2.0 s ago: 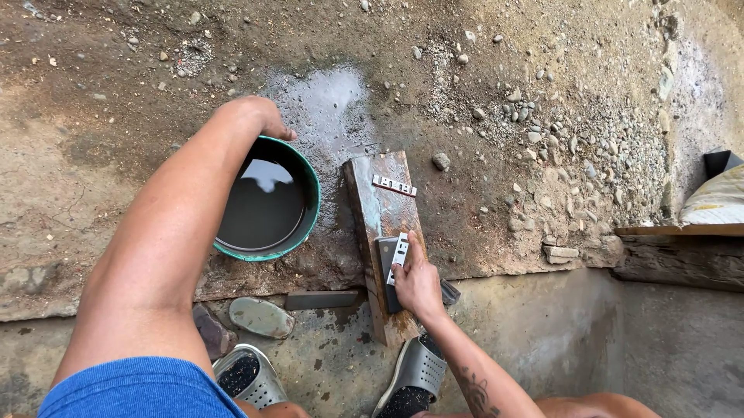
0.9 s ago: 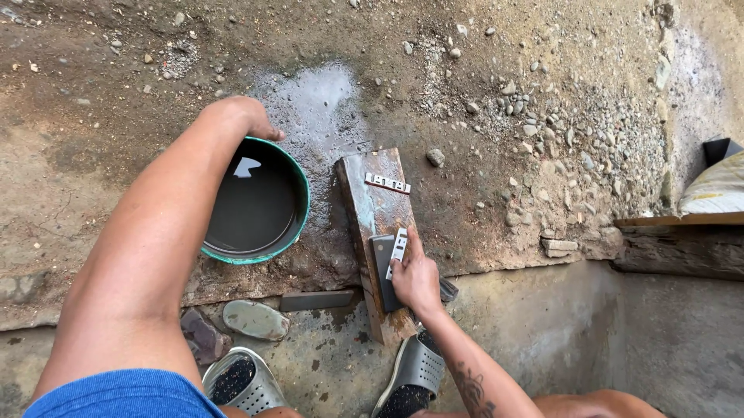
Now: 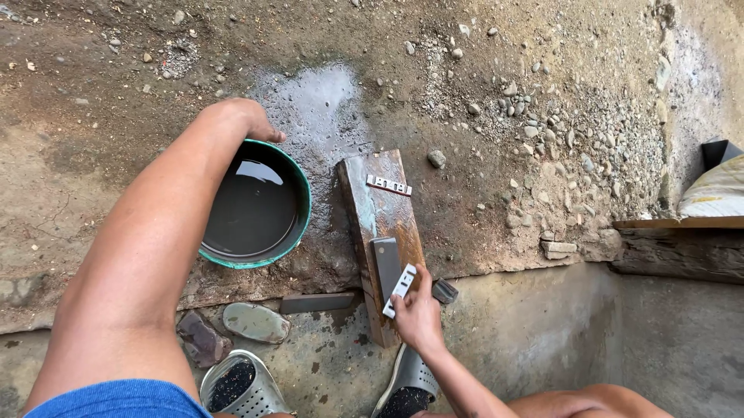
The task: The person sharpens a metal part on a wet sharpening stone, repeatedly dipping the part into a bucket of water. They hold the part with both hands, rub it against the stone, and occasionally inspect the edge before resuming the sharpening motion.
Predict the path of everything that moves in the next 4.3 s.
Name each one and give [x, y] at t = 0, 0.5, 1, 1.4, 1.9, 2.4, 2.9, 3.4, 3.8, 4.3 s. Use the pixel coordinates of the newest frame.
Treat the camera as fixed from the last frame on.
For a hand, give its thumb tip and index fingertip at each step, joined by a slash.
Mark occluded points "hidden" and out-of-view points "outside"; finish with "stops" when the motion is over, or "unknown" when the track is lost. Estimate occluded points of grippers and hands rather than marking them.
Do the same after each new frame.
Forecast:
slotted metal planer blade: [400, 290] [401, 276] [396, 244] [391, 251] [396, 287] [397, 287] [395, 275] [394, 271] [393, 253] [400, 263]
right hand: [397, 289]/[425, 257] [398, 278]/[425, 246] [393, 257]/[418, 225] [389, 265]/[408, 227] [396, 295]/[416, 256] [394, 290]/[417, 253] [394, 286]/[414, 250] [392, 280]/[412, 243] [392, 261]/[418, 233] [398, 270]/[426, 246]

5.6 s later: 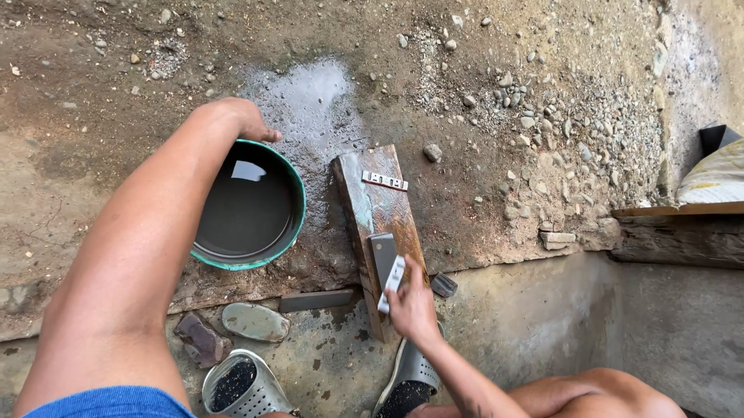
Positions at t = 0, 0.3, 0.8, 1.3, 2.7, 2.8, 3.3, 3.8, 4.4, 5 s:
slotted metal planer blade: [392, 284] [394, 292] [416, 272] [395, 282] [396, 250] [401, 276] [394, 245] [394, 235] [399, 268] [395, 236]
right hand: [389, 283]/[413, 249] [391, 290]/[415, 257] [416, 262]/[421, 258] [399, 288]/[412, 271] [395, 258]/[401, 246] [396, 273]/[403, 261] [394, 250]/[399, 237] [393, 248]/[398, 235] [395, 266]/[401, 252] [394, 252]/[400, 238]

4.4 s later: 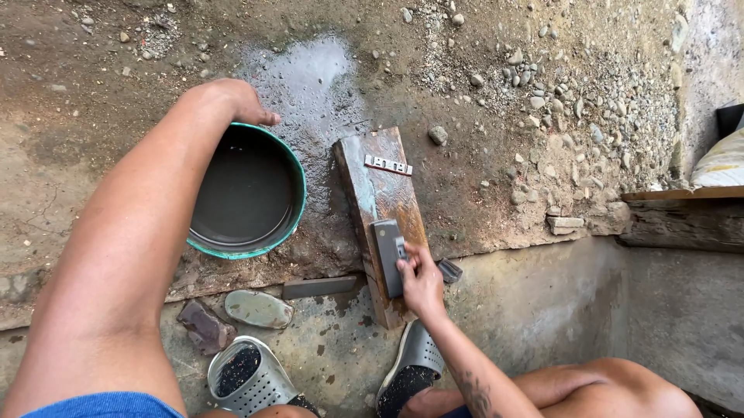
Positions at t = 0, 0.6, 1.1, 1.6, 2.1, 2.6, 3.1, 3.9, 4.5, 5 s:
slotted metal planer blade: [402, 258] [399, 225] [408, 219] [430, 305] [426, 327] [422, 329] [415, 331] [410, 321] [401, 286] [397, 291]
left hand: [282, 123]/[250, 116] [279, 122]/[253, 115] [309, 83]/[294, 63] [447, 377]/[418, 247] [421, 379]/[447, 274] [410, 385]/[453, 290] [403, 389]/[446, 289] [407, 376]/[441, 268] [360, 289]/[362, 236] [358, 281]/[360, 234]
right hand: [398, 256]/[405, 241] [398, 242]/[403, 228] [411, 215]/[415, 213] [415, 314]/[437, 315] [431, 343]/[408, 293] [408, 357]/[399, 311] [403, 359]/[396, 301] [413, 324]/[395, 289] [398, 289]/[413, 259] [397, 278]/[416, 251]

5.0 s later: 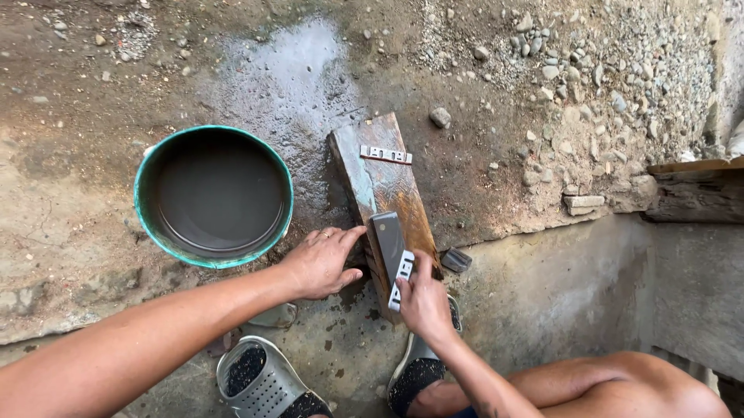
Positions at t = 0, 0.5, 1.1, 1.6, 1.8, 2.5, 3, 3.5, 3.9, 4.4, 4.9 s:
slotted metal planer blade: [401, 280] [398, 226] [402, 250] [401, 229] [405, 237] [401, 246] [396, 244] [398, 265] [401, 249] [401, 221] [406, 276]
left hand: [358, 272]/[359, 223] [348, 282]/[352, 239] [339, 284]/[343, 243] [330, 289]/[331, 258] [330, 285]/[330, 256] [323, 276]/[328, 253] [322, 279]/[324, 255] [323, 281]/[326, 255] [321, 279]/[328, 253] [325, 278]/[326, 247] [328, 273]/[329, 243]
right hand: [400, 266]/[419, 238] [400, 236]/[418, 213] [400, 248]/[419, 221] [406, 232]/[425, 210] [406, 238]/[426, 213] [402, 250]/[419, 223] [398, 247]/[414, 219] [399, 257]/[415, 230] [402, 249]/[421, 222] [405, 231]/[421, 207] [406, 260]/[426, 230]

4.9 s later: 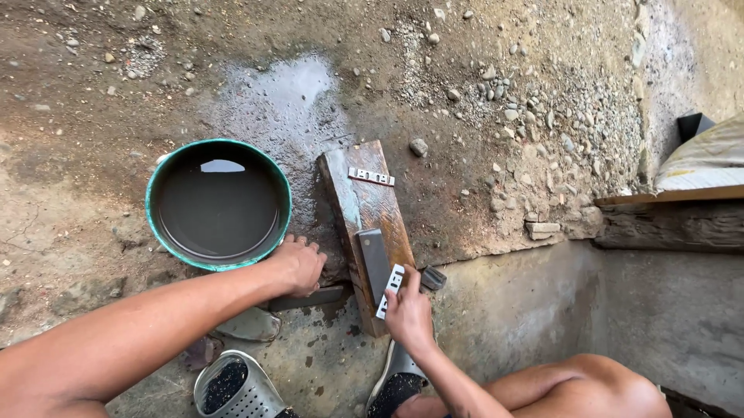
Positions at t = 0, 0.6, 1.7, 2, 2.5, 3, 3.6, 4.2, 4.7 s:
slotted metal planer blade: [389, 291] [388, 242] [386, 277] [377, 244] [382, 294] [380, 252] [381, 279] [383, 265] [385, 262]
left hand: [315, 288]/[317, 260] [316, 290]/[316, 262] [308, 281]/[310, 257] [308, 276]/[310, 257] [305, 273]/[311, 253] [305, 272]/[307, 257] stops
right hand: [389, 277]/[407, 249] [389, 252]/[407, 230] [386, 271]/[402, 247] [380, 249]/[394, 228] [380, 282]/[395, 254] [381, 260]/[395, 235] [382, 274]/[394, 248] [383, 257]/[399, 235] [387, 258]/[404, 235]

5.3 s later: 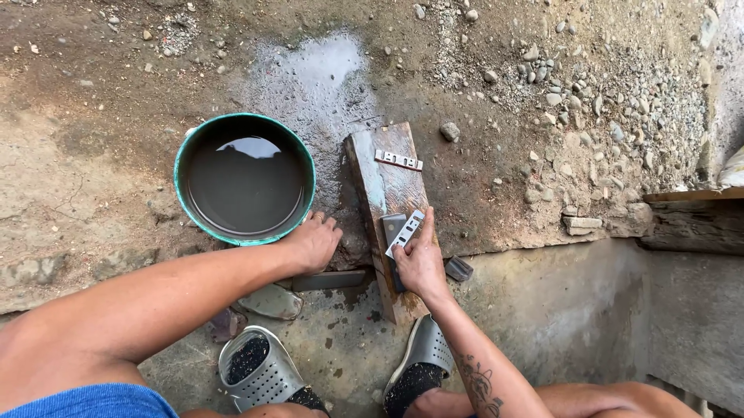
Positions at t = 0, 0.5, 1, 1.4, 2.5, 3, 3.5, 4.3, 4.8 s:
slotted metal planer blade: [405, 233] [407, 222] [415, 259] [409, 271] [404, 268] [406, 250] [406, 220] [408, 238] [403, 273]
right hand: [397, 248]/[436, 209] [403, 244]/[435, 206] [410, 266]/[444, 225] [406, 288]/[432, 242] [402, 278]/[423, 230] [408, 269]/[429, 221] [403, 242]/[428, 199] [405, 252]/[433, 212] [408, 284]/[421, 233]

